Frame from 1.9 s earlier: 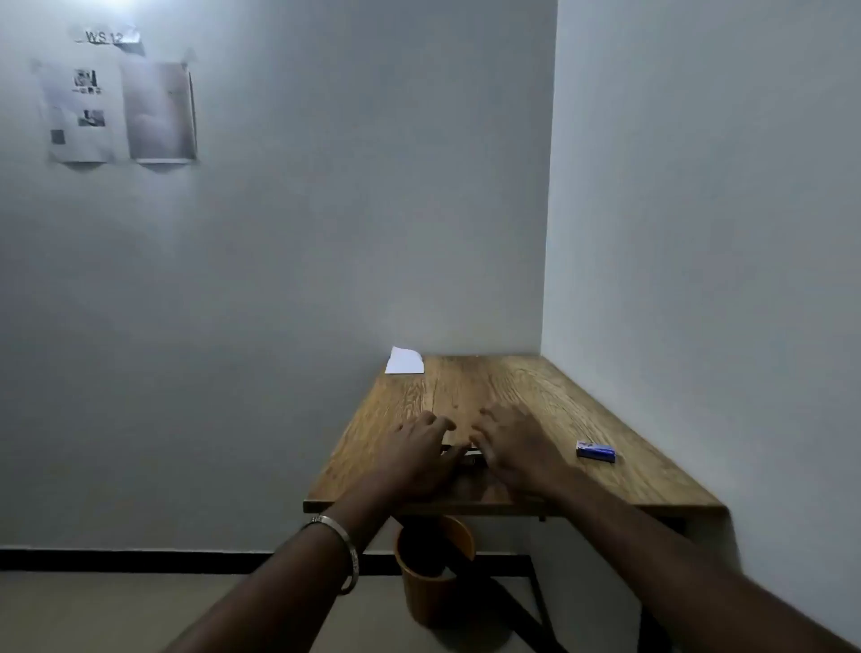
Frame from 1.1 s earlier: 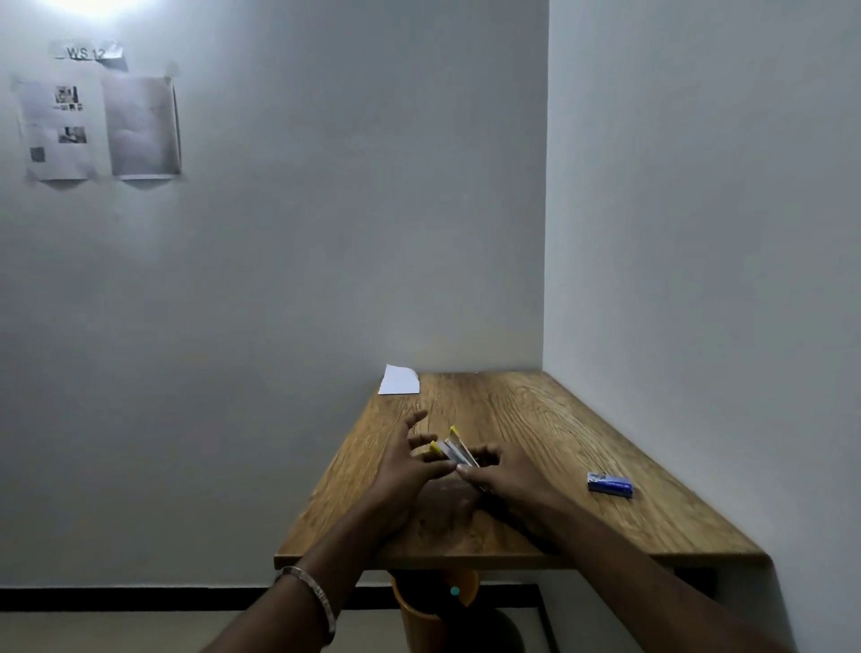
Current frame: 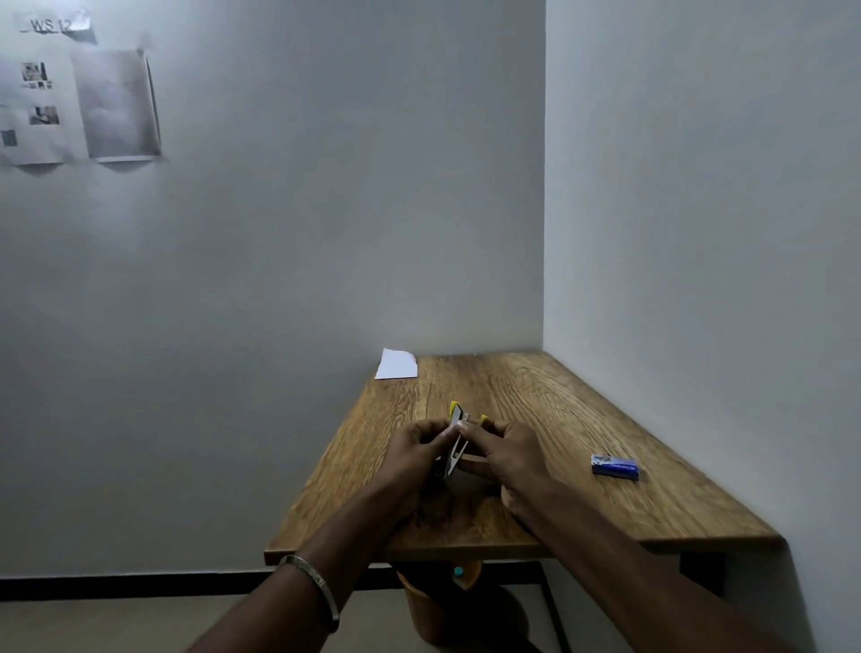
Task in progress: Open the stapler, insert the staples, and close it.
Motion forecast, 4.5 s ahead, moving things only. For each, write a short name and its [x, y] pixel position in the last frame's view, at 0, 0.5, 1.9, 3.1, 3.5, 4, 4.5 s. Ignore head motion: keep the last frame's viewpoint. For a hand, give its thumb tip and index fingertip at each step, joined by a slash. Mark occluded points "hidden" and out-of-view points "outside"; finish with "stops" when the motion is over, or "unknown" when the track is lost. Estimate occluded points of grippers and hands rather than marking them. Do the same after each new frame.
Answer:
yellow and metal stapler: [457, 442] [451, 445] [478, 460] [477, 468] [475, 466] [458, 464] [461, 465]
left hand: [455, 428]/[470, 432] [437, 423]/[433, 416] [478, 453]/[499, 442] [475, 456]/[486, 450] [474, 453]/[465, 449] [445, 437]/[451, 432] [440, 468]/[443, 445]
right hand: [460, 427]/[460, 428] [476, 421]/[479, 419] [496, 458]/[488, 460] [493, 460]/[486, 456] [491, 461]/[486, 459] [494, 457]/[491, 453] [497, 454]/[490, 445]

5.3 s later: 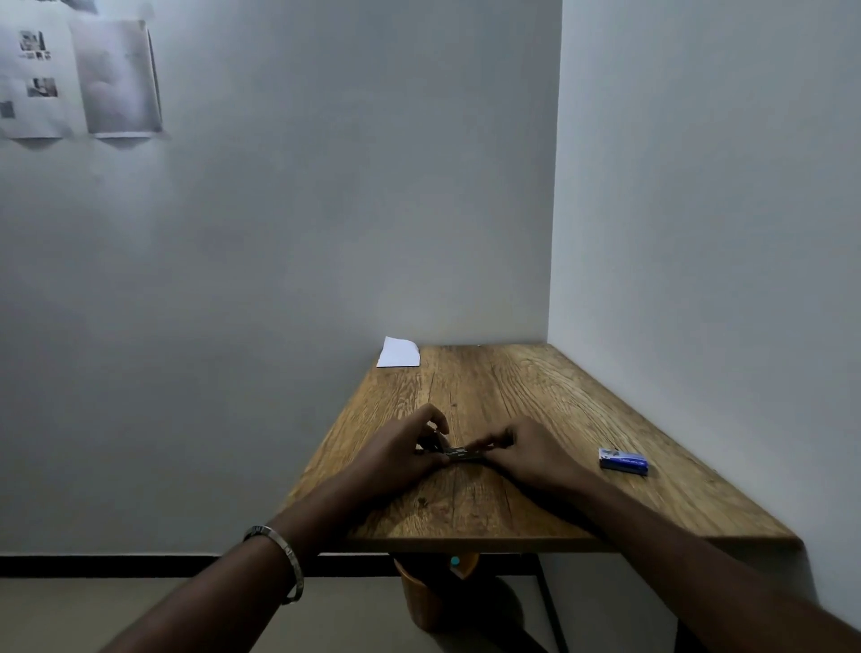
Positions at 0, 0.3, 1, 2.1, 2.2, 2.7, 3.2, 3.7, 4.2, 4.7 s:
yellow and metal stapler: [455, 455] [467, 453] [488, 433] [466, 449] stops
blue staple box: [623, 462] [623, 462] [623, 462] [623, 462] [623, 462] [623, 462] [616, 462] [514, 471] [492, 471] [491, 473]
small leftover piece of staples: hidden hidden hidden [561, 437] [563, 438] [587, 443] [587, 443] [587, 443] [587, 443] hidden
left hand: [444, 457]/[444, 430] [447, 458]/[444, 433] [465, 449]/[473, 436] [453, 451]/[451, 430] [453, 451]/[450, 430] [454, 456]/[453, 429] [464, 446]/[454, 408] [462, 437]/[464, 435] [464, 457]/[467, 447] [479, 478]/[475, 459]
right hand: [481, 448]/[466, 444] [502, 429]/[491, 418] [515, 421]/[476, 421] [576, 437]/[560, 440] [577, 438]/[560, 440] [572, 410]/[569, 401] [607, 474]/[598, 453] [505, 473]/[493, 454] [484, 478]/[475, 445] [507, 478]/[498, 452]

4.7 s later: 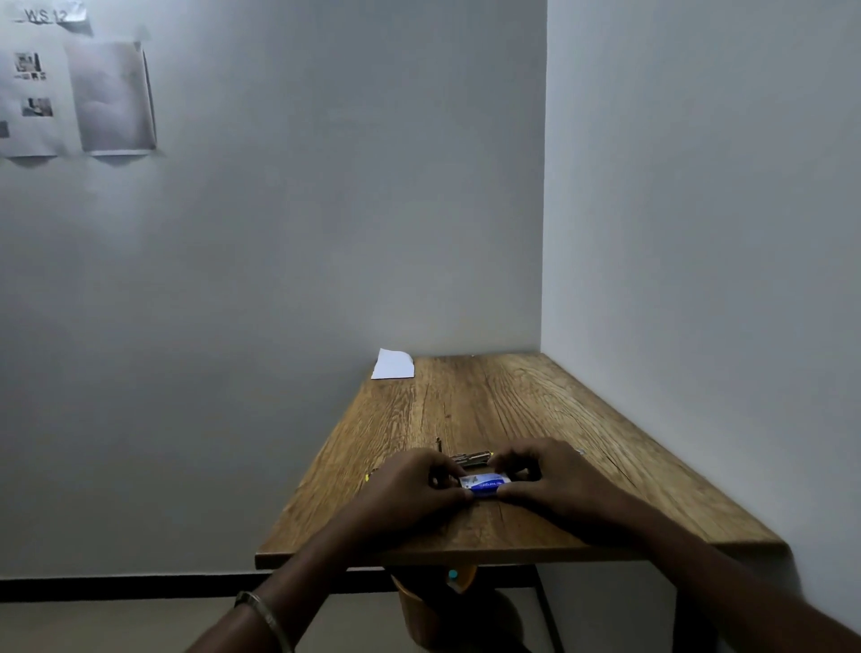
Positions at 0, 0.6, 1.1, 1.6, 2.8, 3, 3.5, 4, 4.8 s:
strip of staples: hidden hidden hidden [508, 478] [495, 442] [491, 440] hidden hidden hidden
left hand: [472, 489]/[468, 470] [470, 487]/[467, 468] [471, 488]/[468, 470] [469, 487]/[467, 467] [425, 433]/[422, 431] [428, 445]/[424, 434] [431, 457]/[432, 449] stops
right hand: [499, 488]/[490, 463] [512, 474]/[501, 469] [512, 472]/[500, 469] [507, 475]/[503, 472] [503, 429]/[498, 427] [490, 424]/[485, 422] [469, 445]/[457, 427] [465, 454]/[449, 429] [464, 454]/[448, 438]

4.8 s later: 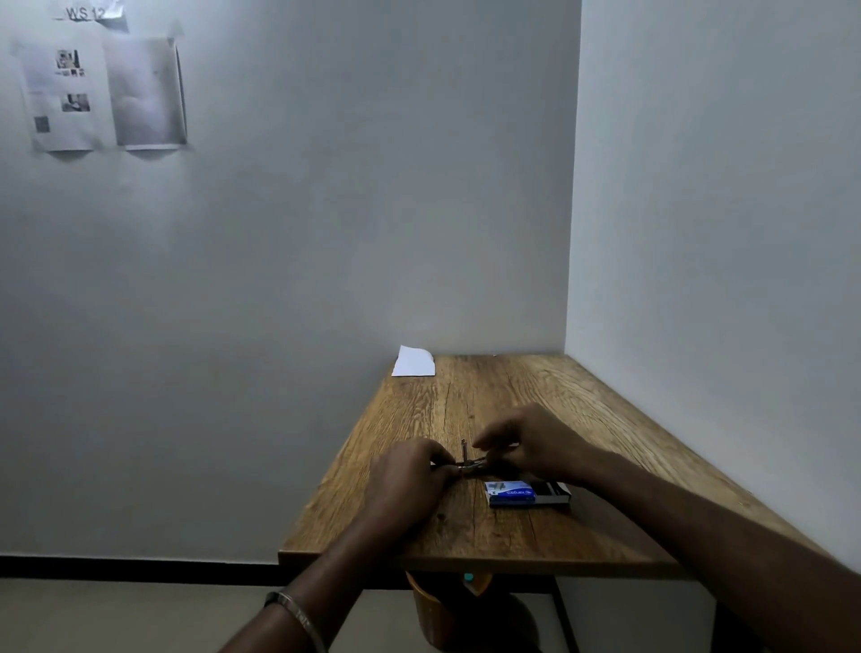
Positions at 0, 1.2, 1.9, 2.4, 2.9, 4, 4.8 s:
yellow and metal stapler: [474, 467] [478, 467] [471, 466] [469, 467] [474, 467] [483, 439] [487, 422]
left hand: [457, 460]/[457, 451] [457, 463]/[456, 452] [458, 460]/[457, 454] [457, 460]/[456, 451] [450, 470]/[441, 456] [502, 455]/[489, 427] [470, 409]/[460, 410]
right hand: [490, 457]/[474, 440] [467, 447]/[456, 432] [491, 459]/[486, 452] [495, 465]/[488, 459] [517, 464]/[509, 455] [506, 432]/[508, 451] [483, 376]/[476, 403]

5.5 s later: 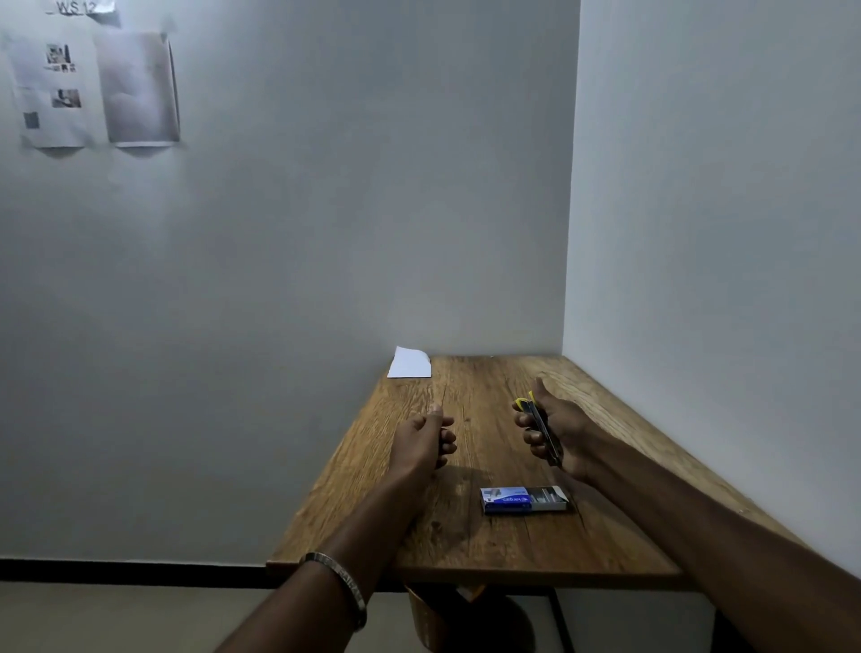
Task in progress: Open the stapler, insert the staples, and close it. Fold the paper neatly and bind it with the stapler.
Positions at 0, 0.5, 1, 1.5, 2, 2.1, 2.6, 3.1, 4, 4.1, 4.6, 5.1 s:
yellow and metal stapler: [541, 429] [533, 424] [540, 453] [543, 464] [546, 476] stops
white paper: [410, 364] [410, 364] [410, 364] [410, 364] [410, 364] [410, 364] [410, 364] [409, 359] [411, 381] [413, 387] [430, 421] [431, 427]
left hand: [436, 405]/[453, 421] [438, 407]/[455, 422] [442, 408]/[459, 423] [466, 422]/[465, 427] [440, 417]/[429, 389] [434, 409]/[424, 382] [415, 384]/[403, 372] [408, 377]/[400, 377] [414, 409]/[402, 411] [416, 415]/[400, 421] [421, 452]/[414, 457] [423, 450]/[426, 438]
right hand: [534, 377]/[512, 410] [515, 428]/[516, 427] [529, 463]/[523, 430] [509, 444]/[504, 413] [447, 418]/[447, 385] [440, 411]/[441, 380] [419, 390]/[422, 371] [412, 381]/[420, 369] [424, 409]/[422, 405] [429, 417]/[427, 416] [459, 454]/[458, 467] [464, 454]/[461, 441]

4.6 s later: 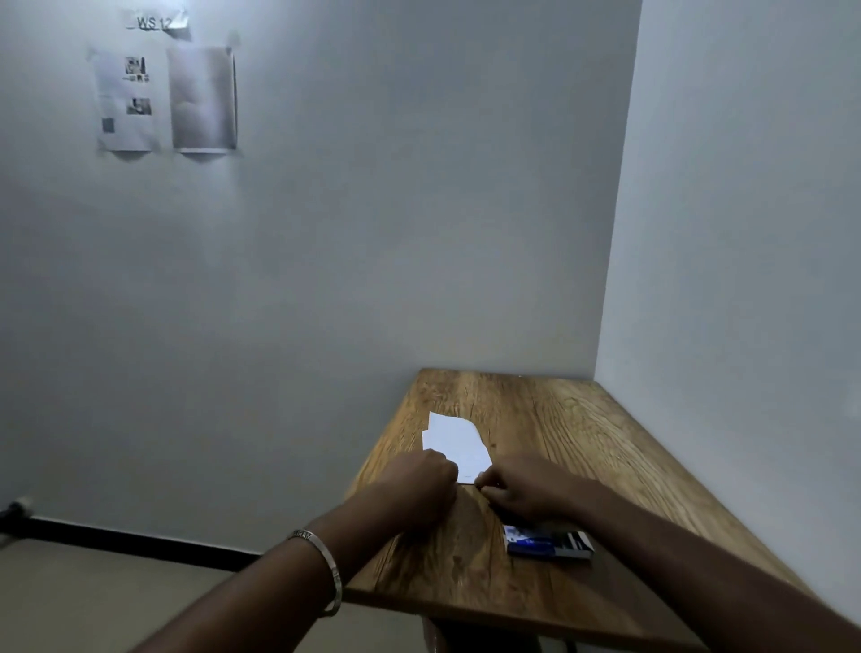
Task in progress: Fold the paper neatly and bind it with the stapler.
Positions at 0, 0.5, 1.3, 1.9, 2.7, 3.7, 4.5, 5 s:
yellow and metal stapler: [570, 513] [570, 513] [570, 513] [570, 513] [570, 513] [570, 513] [520, 462] [495, 452]
white paper: [456, 448] [457, 454] [455, 448] [457, 446] [455, 421] [445, 423] [438, 417] [433, 417]
left hand: [446, 478]/[438, 482] [447, 477]/[452, 464] [433, 454]/[434, 453] [435, 470]/[423, 471] [434, 449]/[435, 460] [446, 460]/[438, 459] [444, 456]/[432, 453] [443, 455]/[430, 452]
right hand: [484, 485]/[481, 497] [488, 485]/[486, 470] [486, 455]/[489, 460] [484, 462]/[490, 459] [465, 450]/[477, 441] [553, 470]/[559, 463] [510, 476]/[510, 457] [475, 448]/[483, 461]

